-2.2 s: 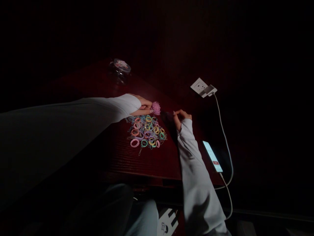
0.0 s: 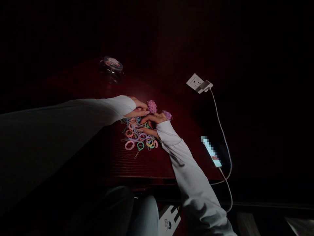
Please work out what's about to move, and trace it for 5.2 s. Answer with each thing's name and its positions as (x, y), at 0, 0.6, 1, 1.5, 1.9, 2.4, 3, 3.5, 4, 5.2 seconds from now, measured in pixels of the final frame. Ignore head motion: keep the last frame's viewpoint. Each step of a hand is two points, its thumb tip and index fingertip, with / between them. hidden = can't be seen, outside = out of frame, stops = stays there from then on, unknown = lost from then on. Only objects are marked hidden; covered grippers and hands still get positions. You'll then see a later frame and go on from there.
left hand: (147, 112)/(138, 116) (147, 111)/(141, 114) (148, 109)/(142, 114) (149, 109)/(142, 114) (149, 110)/(141, 115) (149, 111)/(141, 115) (149, 112)/(140, 117) (149, 109)/(140, 116) (147, 104)/(139, 109) (151, 103)/(146, 110)
right hand: (137, 128)/(141, 125) (137, 122)/(142, 125) (142, 122)/(147, 124) (137, 125)/(136, 122) (138, 119)/(140, 121) (144, 114)/(147, 118) (142, 132)/(144, 128) (143, 120)/(149, 126) (134, 120)/(134, 118) (143, 110)/(145, 113)

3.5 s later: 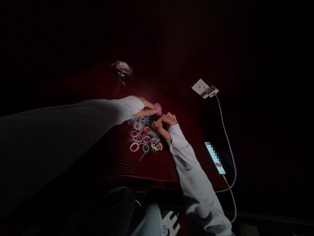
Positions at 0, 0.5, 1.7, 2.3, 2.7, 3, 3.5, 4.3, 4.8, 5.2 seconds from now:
small purple rubber band: hidden hidden hidden hidden hidden hidden (151, 118) (165, 107) hidden hidden
left hand: (156, 112)/(147, 117) (154, 106)/(146, 111) (158, 106)/(153, 112) (161, 105)/(146, 116) (162, 106)/(146, 116) (163, 106)/(146, 116) (161, 107)/(146, 116) (160, 107)/(146, 115) stops
right hand: (150, 122)/(155, 128) (141, 121)/(141, 120) (151, 112)/(152, 115) (150, 117)/(153, 121) (151, 114)/(151, 117) (145, 121)/(147, 116) (146, 120)/(150, 119) (164, 106)/(165, 107) (168, 104)/(162, 113) (171, 101)/(162, 111)

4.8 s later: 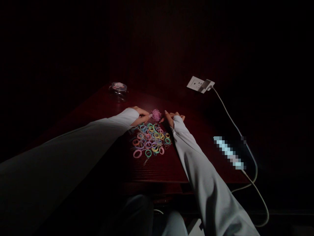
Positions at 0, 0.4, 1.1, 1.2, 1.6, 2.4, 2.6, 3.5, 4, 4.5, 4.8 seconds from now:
small purple rubber band: hidden hidden hidden hidden (146, 128) (159, 114) (162, 115) hidden hidden hidden hidden
left hand: (152, 115)/(143, 124) (152, 116)/(143, 124) (152, 116)/(144, 123) (152, 116)/(144, 123) (152, 116)/(147, 123) (153, 115)/(144, 124) (153, 116)/(144, 125) (150, 132)/(153, 127) (149, 126)/(152, 124) (152, 116)/(150, 119) (153, 114)/(149, 120)
right hand: (162, 109)/(160, 118) (163, 106)/(159, 116) (144, 134)/(144, 130) (142, 134)/(142, 130) (141, 128)/(145, 129) (157, 110)/(158, 115) (159, 112)/(162, 117) (153, 118)/(153, 137) (147, 134)/(148, 132) stops

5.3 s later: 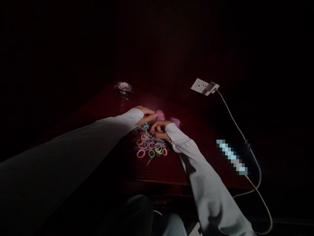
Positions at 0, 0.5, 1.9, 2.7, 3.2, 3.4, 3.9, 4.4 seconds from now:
left hand: (156, 115)/(152, 121) (156, 115)/(151, 123) (158, 119)/(149, 127) (155, 116)/(146, 123) (151, 117)/(148, 118) (151, 120)/(151, 121) (152, 120)/(152, 121) (151, 118)/(152, 118)
right hand: (151, 133)/(151, 133) (148, 131)/(151, 131) (148, 132)/(152, 130) (167, 110)/(166, 114) (169, 109)/(168, 112) (169, 109)/(169, 117) (174, 113)/(173, 120) (172, 115)/(172, 122)

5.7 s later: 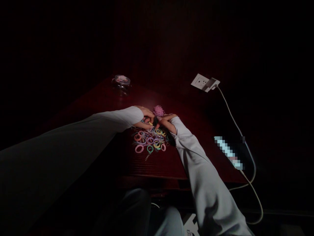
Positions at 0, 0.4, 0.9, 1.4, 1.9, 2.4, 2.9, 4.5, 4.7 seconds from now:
small purple rubber band: hidden hidden hidden hidden hidden hidden (156, 124) (165, 110) hidden
left hand: (152, 127)/(149, 126) (152, 122)/(149, 125) (153, 117)/(156, 118) (154, 117)/(154, 119) (158, 117)/(147, 124) (160, 120)/(146, 126) (160, 112)/(146, 120) (158, 113)/(149, 121) (158, 111)/(150, 120)
right hand: (153, 117)/(156, 130) (152, 118)/(155, 130) (148, 135)/(149, 132) (148, 131)/(151, 130) (150, 126)/(154, 125) (150, 124)/(155, 125) (150, 126)/(155, 126) (163, 109)/(165, 112) unknown

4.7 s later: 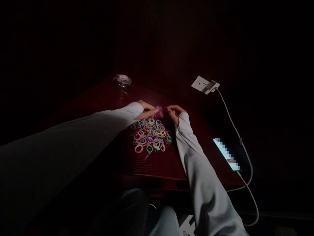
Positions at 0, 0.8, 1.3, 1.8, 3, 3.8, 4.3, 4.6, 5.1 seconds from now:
small purple rubber band: hidden hidden (154, 124) (163, 112) hidden hidden hidden hidden hidden
small pink rubber band: hidden hidden hidden hidden hidden (152, 132) (152, 127) (157, 121) (156, 120)
left hand: (158, 111)/(150, 120) (159, 107)/(150, 120) (158, 111)/(149, 121) (155, 116)/(149, 121) (151, 122)/(147, 122) (152, 123)/(148, 123) (156, 117)/(152, 119) (156, 120)/(144, 122) (156, 123)/(150, 125)

